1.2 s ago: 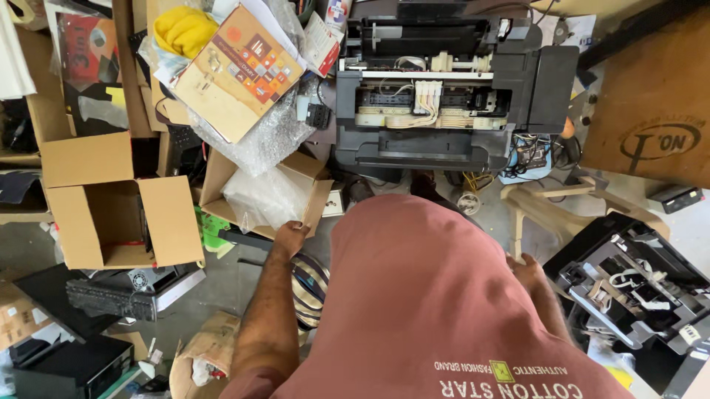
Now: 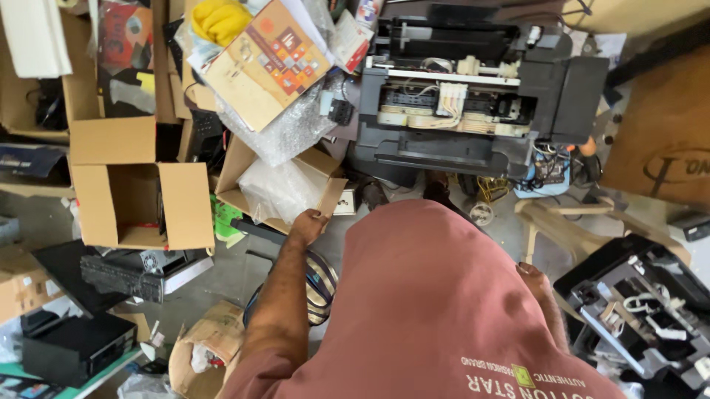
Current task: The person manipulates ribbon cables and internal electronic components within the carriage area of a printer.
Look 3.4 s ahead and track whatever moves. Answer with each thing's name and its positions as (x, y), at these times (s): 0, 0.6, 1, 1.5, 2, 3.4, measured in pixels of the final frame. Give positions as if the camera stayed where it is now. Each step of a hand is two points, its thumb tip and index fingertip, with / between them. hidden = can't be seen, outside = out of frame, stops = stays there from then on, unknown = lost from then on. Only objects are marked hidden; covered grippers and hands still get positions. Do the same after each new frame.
left hand: (327, 217)/(318, 214) (331, 240)/(321, 239) (342, 276)/(341, 280) (329, 256)/(325, 257) (344, 266)/(333, 265) (380, 305)/(364, 303)
right hand: (505, 261)/(510, 254) (477, 224)/(484, 222) (489, 208)/(497, 200) (494, 212)/(504, 203) (508, 221)/(513, 213) (484, 195)/(491, 188)

